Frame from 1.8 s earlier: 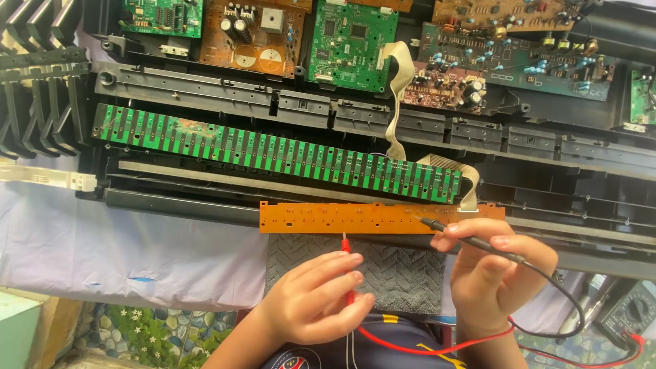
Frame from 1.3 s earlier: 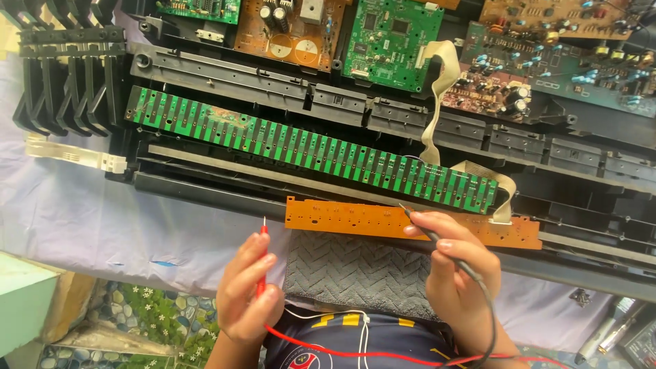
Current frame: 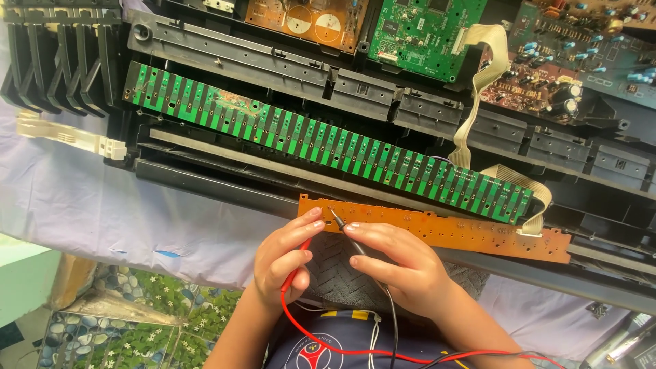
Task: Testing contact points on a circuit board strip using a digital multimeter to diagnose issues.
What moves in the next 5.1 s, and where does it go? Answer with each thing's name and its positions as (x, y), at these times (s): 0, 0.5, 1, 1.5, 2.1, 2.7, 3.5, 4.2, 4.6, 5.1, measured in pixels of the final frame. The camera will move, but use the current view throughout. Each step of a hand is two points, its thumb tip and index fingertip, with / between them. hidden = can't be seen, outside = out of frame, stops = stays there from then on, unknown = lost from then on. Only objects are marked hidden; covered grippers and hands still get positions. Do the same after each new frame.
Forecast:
red multimeter probe: (302, 251) (307, 247) (307, 245) (311, 247) (311, 249) (316, 249) (321, 248) (319, 248) (320, 247) (330, 248)
left hand: (299, 285)/(306, 256) (307, 266)/(310, 253) (308, 265)/(313, 250) (311, 267)/(316, 253) (311, 271)/(318, 255) (321, 272)/(327, 254) (329, 270)/(333, 255) (328, 275)/(331, 254) (327, 277)/(331, 257) (340, 275)/(340, 262)
right hand: (371, 260)/(351, 259) (357, 264)/(345, 260) (350, 264)/(343, 260) (355, 262)/(349, 256) (369, 260)/(355, 257) (366, 260)/(355, 256) (363, 260)/(351, 257) (358, 263)/(345, 263) (361, 268)/(350, 265) (357, 263)/(356, 257)

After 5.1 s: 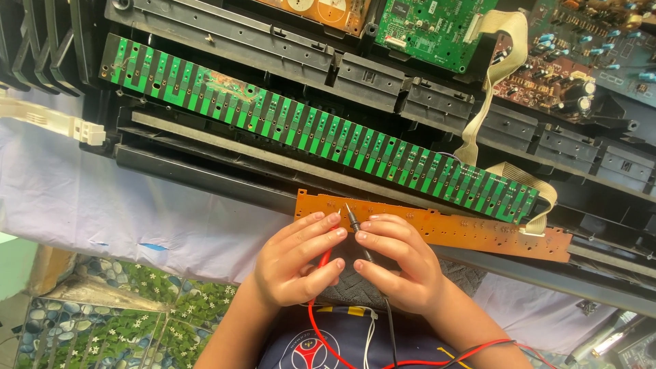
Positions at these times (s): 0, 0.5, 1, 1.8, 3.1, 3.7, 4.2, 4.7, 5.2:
red multimeter probe: (330, 248) (329, 247) (329, 246) (331, 248) (339, 248) (343, 248) stops
black multimeter probe: (363, 242) (364, 243) (365, 243) (375, 245) (372, 245) (380, 244) (377, 244) (372, 244) (384, 248)
left hand: (340, 277)/(340, 263) (336, 275)/(341, 258) (336, 273)/(339, 255) (338, 278)/(340, 261) (350, 262)/(349, 255) (353, 262)/(351, 264) (351, 262)/(352, 263) (350, 258)/(355, 259) (353, 265)/(353, 267)
right hand: (358, 263)/(357, 258) (369, 267)/(359, 263) (372, 264)/(359, 261) (384, 262)/(373, 264) (378, 264)/(369, 265) (386, 265)/(377, 263) (381, 265)/(373, 263) (371, 265)/(365, 263) (384, 271)/(379, 270)

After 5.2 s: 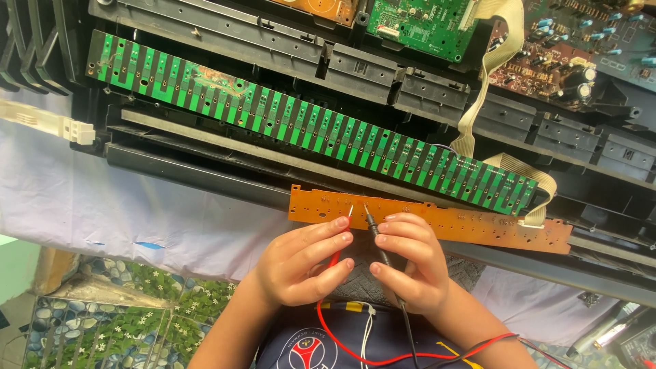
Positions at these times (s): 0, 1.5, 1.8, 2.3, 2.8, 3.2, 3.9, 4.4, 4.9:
red multimeter probe: (339, 244) (351, 246) (352, 246) (351, 247) (353, 250) (360, 253) (363, 252) (365, 251) (371, 251)
black multimeter probe: (379, 244) (385, 245) (389, 248) (394, 247) (403, 250) (416, 247) (412, 248) (410, 250) (427, 261)
left hand: (348, 262)/(348, 263) (359, 260)/(361, 263) (358, 259)/(362, 262) (356, 258)/(363, 262) (361, 262)/(364, 265) (368, 267)/(376, 271) (372, 267)/(380, 267) (369, 258)/(383, 263) (367, 268)/(387, 267)
right hand: (379, 266)/(374, 266) (379, 260)/(378, 261) (393, 265)/(383, 264) (401, 262)/(394, 258) (406, 262)/(401, 259) (417, 254)/(412, 247) (413, 259)/(410, 250) (411, 260)/(405, 251) (419, 263)/(412, 247)

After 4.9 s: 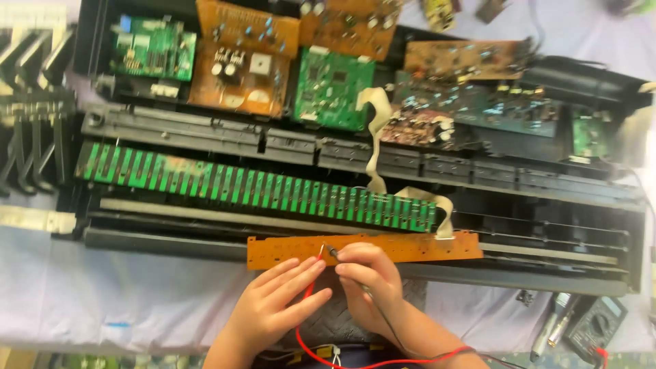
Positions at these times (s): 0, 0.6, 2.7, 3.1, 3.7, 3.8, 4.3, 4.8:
red multimeter probe: (313, 280) (321, 278) (320, 257) (328, 253) (344, 262) (344, 263) (341, 267) (345, 263)
black multimeter probe: (353, 274) (379, 280) (368, 257) (369, 255) (372, 265) (374, 268) stops
left hand: (313, 295)/(328, 291) (327, 323)/(338, 289) (331, 275)/(333, 268) (342, 278)/(342, 263) (345, 290)/(359, 267) (341, 284)/(359, 267) stops
right hand: (347, 277)/(340, 266) (373, 281)/(365, 272) (362, 271)/(358, 264) (367, 277)/(359, 264) (368, 277)/(364, 267) (367, 276)/(365, 267) (370, 280)/(367, 272) (374, 291)/(367, 279)

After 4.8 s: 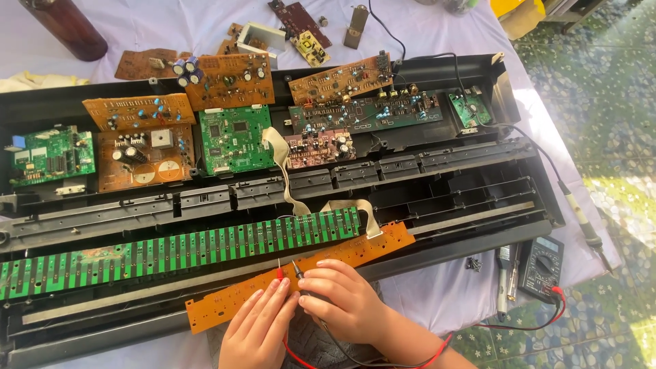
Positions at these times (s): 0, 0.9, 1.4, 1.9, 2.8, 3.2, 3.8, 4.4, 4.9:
red multimeter probe: (282, 292) (284, 311) stops
left hand: (281, 312)/(296, 292) (294, 323)/(295, 315) (288, 322)/(293, 312) (285, 322)/(289, 314) (288, 323)/(292, 316) (287, 319)/(290, 316) (288, 319)/(291, 316) (290, 320)/(291, 318) (291, 318)/(296, 313)
right hand: (309, 310)/(302, 301) (311, 317)/(303, 305) (306, 321)/(297, 308) (301, 319)/(293, 310) (303, 320)/(296, 311) (301, 320)/(295, 311) (303, 321)/(295, 312) (302, 325)/(296, 313) (305, 319)/(299, 309)

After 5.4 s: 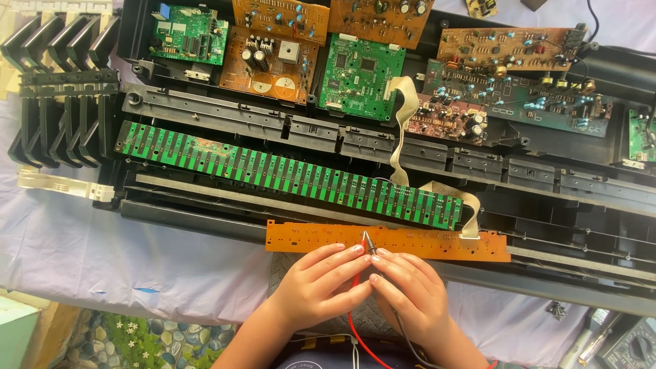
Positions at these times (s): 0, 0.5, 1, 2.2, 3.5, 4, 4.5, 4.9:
red multimeter probe: (359, 268) (358, 270) (358, 271) (358, 270) (359, 273) (369, 272) (380, 273) (383, 274)
black multimeter probe: (380, 269) (381, 270) (381, 271) (382, 270) (401, 272) (417, 273) (420, 272) (441, 277)
left hand: (368, 282)/(369, 286) (366, 281)/(372, 286) (368, 283)/(374, 285) (365, 281)/(375, 280) (366, 281)/(374, 287) (373, 287)/(381, 287) (385, 291)/(392, 290) (389, 290)/(393, 293)
right hand: (376, 288)/(372, 278) (377, 287)/(375, 279) (380, 285)/(375, 277) (381, 283)/(376, 273) (399, 293)/(396, 278) (416, 284)/(411, 274) (415, 289)/(411, 278) (441, 297)/(438, 285)

